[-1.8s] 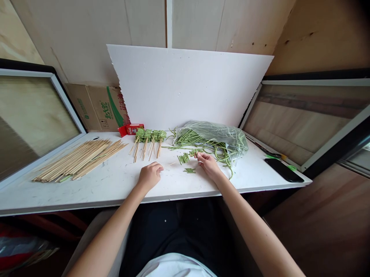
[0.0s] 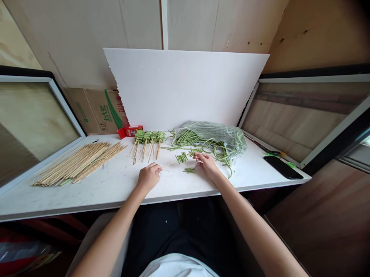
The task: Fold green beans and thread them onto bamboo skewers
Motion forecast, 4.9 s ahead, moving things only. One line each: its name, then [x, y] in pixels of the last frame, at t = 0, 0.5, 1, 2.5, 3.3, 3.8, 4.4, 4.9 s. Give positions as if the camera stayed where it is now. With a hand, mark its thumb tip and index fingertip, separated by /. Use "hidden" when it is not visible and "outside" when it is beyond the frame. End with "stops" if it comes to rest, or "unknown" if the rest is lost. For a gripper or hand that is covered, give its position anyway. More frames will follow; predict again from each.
short green bean piece: [190, 169] [190, 169] [190, 169] [190, 169] [197, 155] [194, 156] stops

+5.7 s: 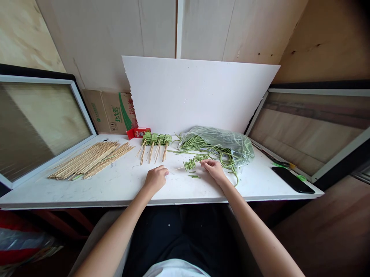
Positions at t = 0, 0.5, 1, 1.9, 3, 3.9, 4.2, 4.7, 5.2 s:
short green bean piece: [192, 172] [192, 172] [192, 172] [192, 172] [195, 172] [201, 163] stops
right hand: [201, 162]/[201, 165] [201, 161]/[200, 164] [200, 162]/[200, 165] [203, 160]/[197, 163] [202, 172]/[198, 173] [201, 162]/[199, 163] stops

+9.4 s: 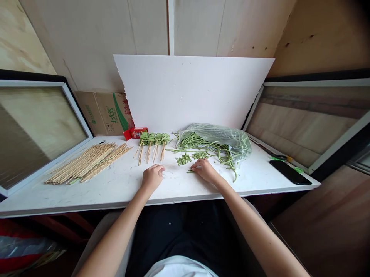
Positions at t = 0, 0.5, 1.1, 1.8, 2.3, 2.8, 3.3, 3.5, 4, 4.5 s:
short green bean piece: [191, 169] [192, 168] [199, 158] [193, 158] stops
right hand: [192, 168]/[191, 170] [193, 168]/[191, 170] [198, 156]/[197, 158] [194, 157]/[194, 159] stops

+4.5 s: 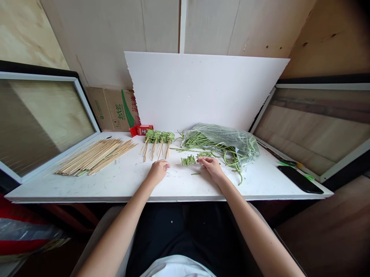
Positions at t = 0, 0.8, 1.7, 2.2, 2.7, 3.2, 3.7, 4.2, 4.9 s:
short green bean piece: [195, 174] [195, 174] [198, 170] [201, 160] stops
right hand: [199, 158]/[198, 160] [197, 160]/[197, 162] [197, 169]/[197, 170] [203, 161]/[201, 157] stops

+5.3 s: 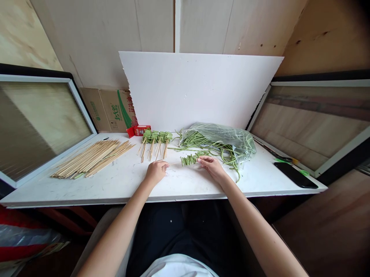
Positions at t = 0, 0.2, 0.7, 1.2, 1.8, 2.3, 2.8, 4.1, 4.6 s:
bamboo skewer with green bean pieces: [184, 161] [184, 160] [184, 162] [183, 164] [183, 165] [185, 164] [187, 160] [147, 133] [146, 139]
left hand: [163, 167]/[169, 168] [163, 166]/[169, 167] [164, 167]/[169, 169] [164, 169]/[169, 170] [164, 168]/[170, 170] [166, 168]/[171, 170] [167, 165]/[170, 166] [139, 138]/[138, 138] [142, 143]/[140, 142]

